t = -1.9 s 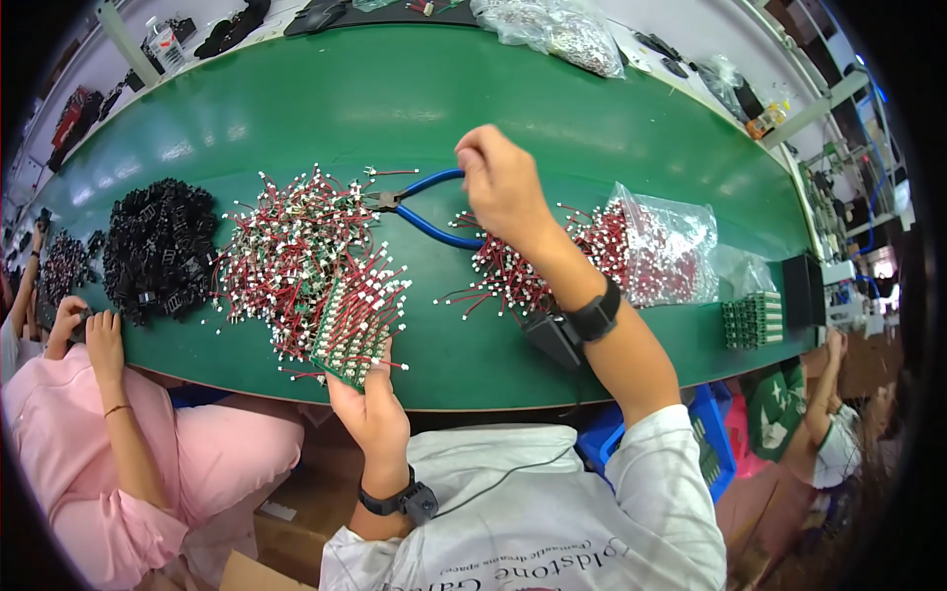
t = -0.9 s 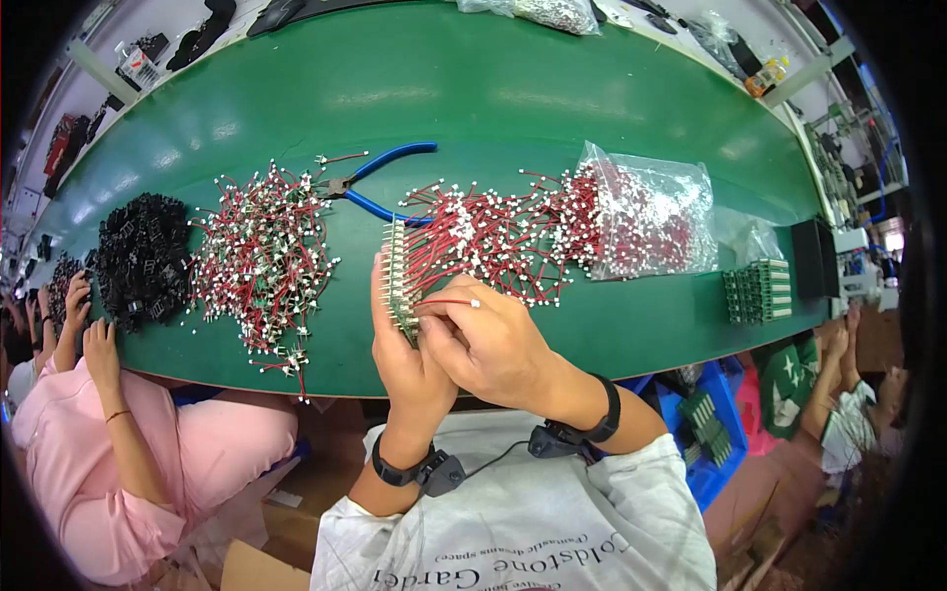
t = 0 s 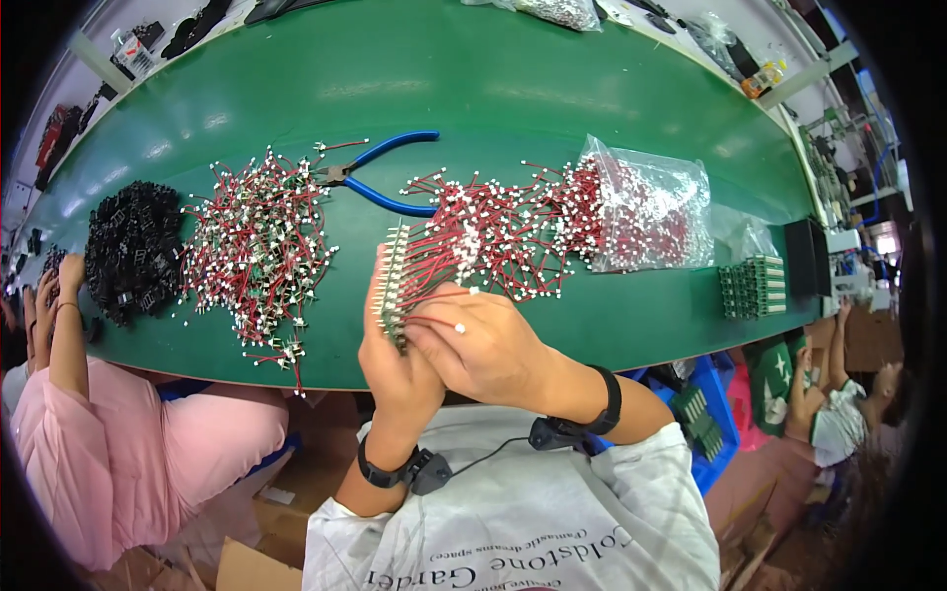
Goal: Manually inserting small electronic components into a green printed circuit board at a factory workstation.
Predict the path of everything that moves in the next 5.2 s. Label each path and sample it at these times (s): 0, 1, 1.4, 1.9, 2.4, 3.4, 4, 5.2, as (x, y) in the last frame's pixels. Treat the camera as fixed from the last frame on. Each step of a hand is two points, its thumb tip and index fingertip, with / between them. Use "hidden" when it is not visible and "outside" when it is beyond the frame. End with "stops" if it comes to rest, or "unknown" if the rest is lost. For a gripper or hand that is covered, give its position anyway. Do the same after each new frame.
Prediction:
green circuit board: (394, 285) (292, 323) (306, 304) (371, 283) (397, 279) (419, 284) (424, 284) (330, 316)
red wire with white connectors: (432, 321) hidden hidden hidden (419, 323) (463, 326) (475, 321) hidden
red wire with white connectors: hidden hidden (408, 257) (439, 273) (451, 269) (462, 300) (468, 293) hidden
left hand: (415, 316)/(377, 267) (323, 353)/(292, 303) (340, 336)/(309, 270) (402, 317)/(375, 255) (427, 318)/(395, 260) (441, 322)/(423, 267) (446, 322)/(423, 258) (356, 341)/(325, 295)
right hand: (417, 333)/(416, 320) (411, 156)/(408, 155) (415, 244)/(398, 240) (450, 276)/(439, 265) (456, 274)/(458, 267) (465, 285)/(474, 285) (469, 285)/(470, 277) (494, 300)/(483, 295)

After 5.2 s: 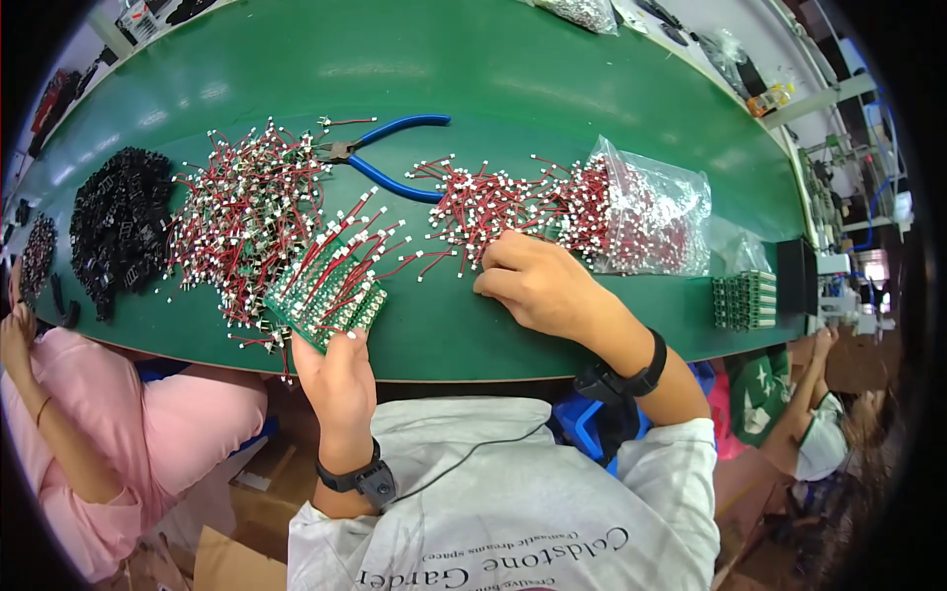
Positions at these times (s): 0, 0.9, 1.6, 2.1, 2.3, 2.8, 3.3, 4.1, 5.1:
green circuit board: (327, 300) (354, 283) (370, 280) (376, 282) (373, 281) (371, 287) (324, 295) (335, 300) (418, 249)
red wire with white connectors: hidden (397, 324) (427, 324) (430, 325) (426, 326) (417, 333) hidden hidden hidden
red wire with white connectors: hidden hidden hidden hidden hidden hidden hidden (525, 261) (500, 268)
left hand: (353, 327)/(323, 276) (392, 312)/(351, 261) (410, 316)/(377, 269) (407, 315)/(381, 270) (404, 315)/(379, 271) (400, 319)/(383, 276) (362, 317)/(325, 270) (362, 325)/(327, 276) (452, 277)/(414, 226)
right hand: (496, 294)/(486, 287) (427, 273)/(425, 260) (426, 286)/(429, 265) (428, 285)/(437, 275) (429, 286)/(438, 276) (426, 287)/(421, 276) (501, 272)/(494, 259) (536, 261)/(535, 257) (503, 245)/(506, 240)

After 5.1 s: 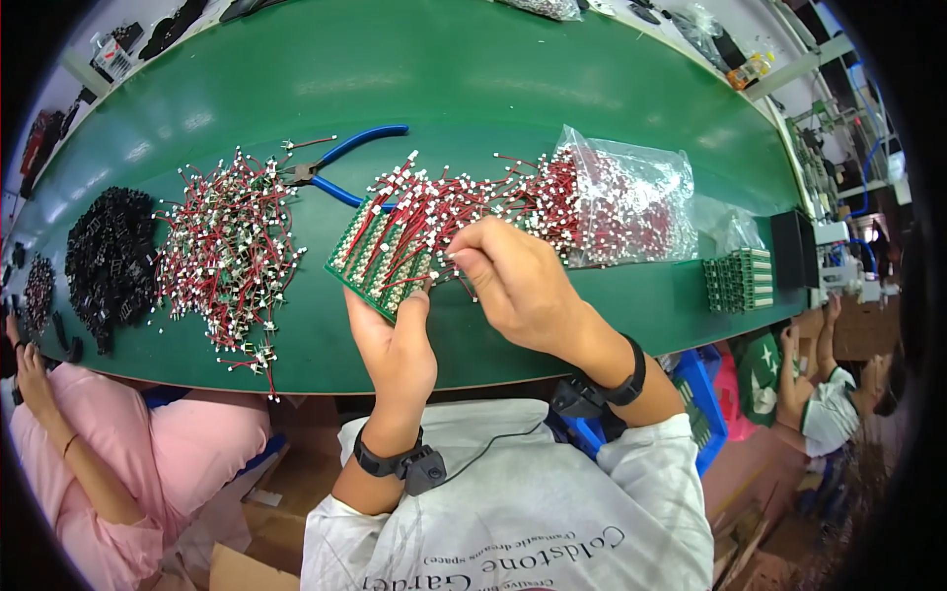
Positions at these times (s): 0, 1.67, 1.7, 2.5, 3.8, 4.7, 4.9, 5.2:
green circuit board: (382, 263) (401, 272) (403, 272) (446, 332) (352, 315) (361, 323) (370, 321) (379, 321)
red wire with white connectors: hidden (451, 303) (454, 304) (382, 305) hidden hidden hidden hidden
red wire with white connectors: (460, 275) (438, 267) (439, 267) hidden hidden hidden hidden hidden
red wire with white connectors: hidden hidden hidden hidden (462, 262) (415, 298) (420, 309) (424, 306)
left hand: (418, 287)/(377, 240) (431, 308)/(413, 259) (431, 309)/(414, 260) (446, 350)/(455, 298) (351, 357)/(353, 295) (376, 389)/(360, 284) (407, 396)/(360, 283) (429, 404)/(366, 290)
right hand: (461, 251)/(464, 245) (444, 278)/(442, 263) (443, 279)/(441, 265) (413, 308)/(375, 253) (489, 266)/(472, 247) (428, 295)/(420, 290) (432, 309)/(431, 300) (435, 311)/(438, 302)

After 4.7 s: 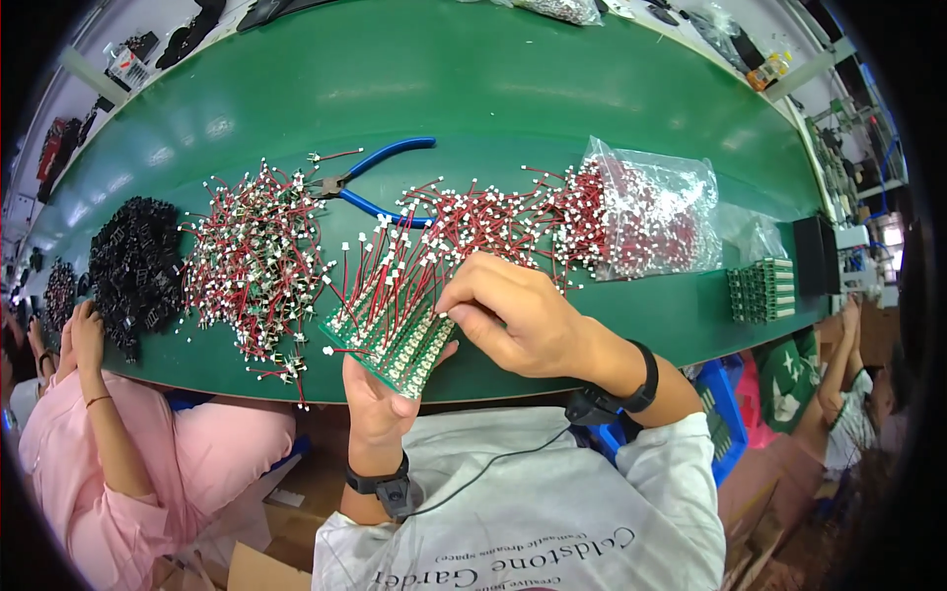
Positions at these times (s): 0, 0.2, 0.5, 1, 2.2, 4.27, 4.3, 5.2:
green circuit board: (392, 337) (400, 335) (410, 334) (425, 327) (359, 323) (422, 308) (423, 308) (382, 304)
red wire with white connectors: hidden hidden hidden hidden (478, 273) (451, 309) (452, 310) hidden
left hand: (406, 402)/(390, 297) (437, 408)/(390, 296) (458, 416)/(397, 303) (468, 409)/(411, 315) (401, 388)/(357, 295) (466, 384)/(417, 302) (467, 384)/(417, 302) (430, 366)/(381, 288)
right hand: (458, 310)/(451, 305) (462, 323)/(460, 315) (464, 325)/(468, 316) (470, 325)/(475, 319) (484, 276)/(487, 267) (469, 318)/(469, 310) (469, 319)/(468, 310) (508, 219)/(509, 212)

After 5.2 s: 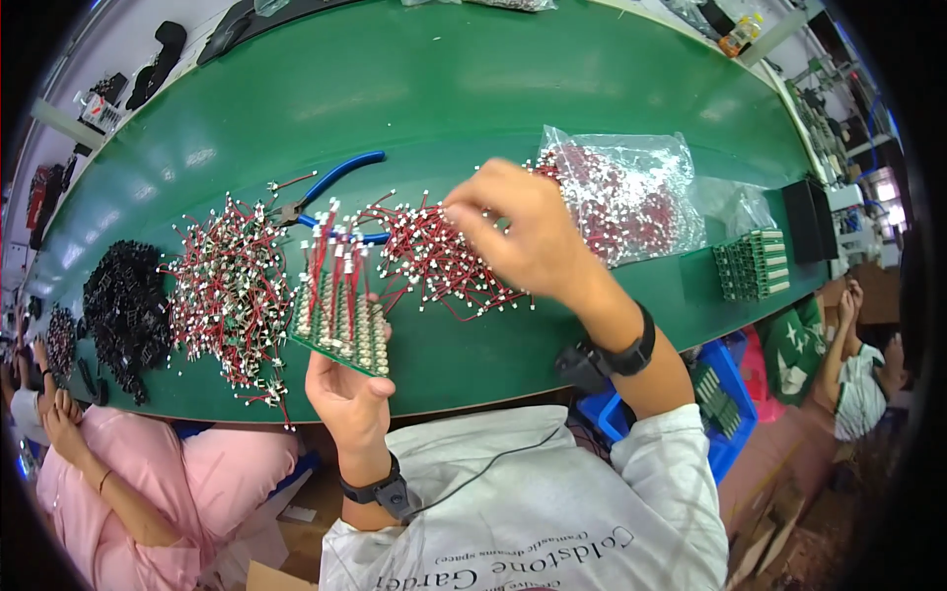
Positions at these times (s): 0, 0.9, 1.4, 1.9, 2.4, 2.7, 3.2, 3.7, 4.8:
green circuit board: (340, 324) (358, 309) (351, 308) (336, 305) (328, 315) (354, 319) (367, 319) (369, 325) (321, 315)
red wire with white connectors: (444, 208) (466, 217) (431, 242) (382, 294) (392, 306) (391, 323) (396, 321) (396, 326) hidden
left hand: (389, 382)/(343, 307) (401, 363)/(365, 300) (390, 363)/(359, 299) (381, 361)/(341, 300) (375, 370)/(333, 300) (403, 384)/(351, 307) (426, 382)/(361, 312) (422, 394)/(365, 317) (363, 368)/(327, 308)
right hand: (455, 225)/(457, 216) (489, 178)/(498, 182) (438, 224)/(416, 205) (414, 285)/(390, 264) (411, 310)/(411, 307) (404, 330)/(400, 318) (409, 332)/(415, 319) (406, 340)/(410, 327) (445, 210)/(439, 198)

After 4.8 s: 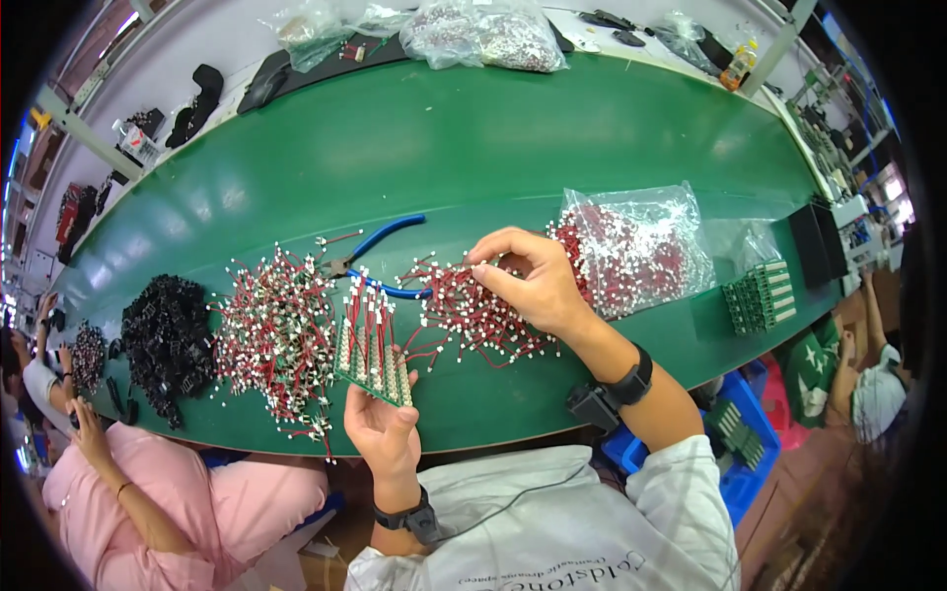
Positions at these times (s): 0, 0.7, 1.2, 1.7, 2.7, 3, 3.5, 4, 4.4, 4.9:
green circuit board: (371, 362) (378, 354) (390, 357) (406, 355) (411, 362) (411, 361) (407, 379) stops
red wire with white connectors: (460, 266) (440, 343) (438, 360) (440, 367) (443, 374) (439, 372) (447, 387) stops
left hand: (410, 408)/(374, 357) (417, 404)/(378, 343) (438, 407)/(388, 340) (454, 414)/(398, 347) (466, 421)/(405, 352) (464, 419)/(406, 352) (443, 437)/(411, 355) (441, 441)/(408, 357) (459, 434)/(403, 366) (461, 438)/(408, 372)
right hand: (480, 271)/(475, 261) (460, 322)/(453, 315) (452, 363)/(453, 355) (453, 366)/(454, 357) (459, 380)/(457, 370) (458, 381)/(455, 373) (460, 384)/(464, 382) stops

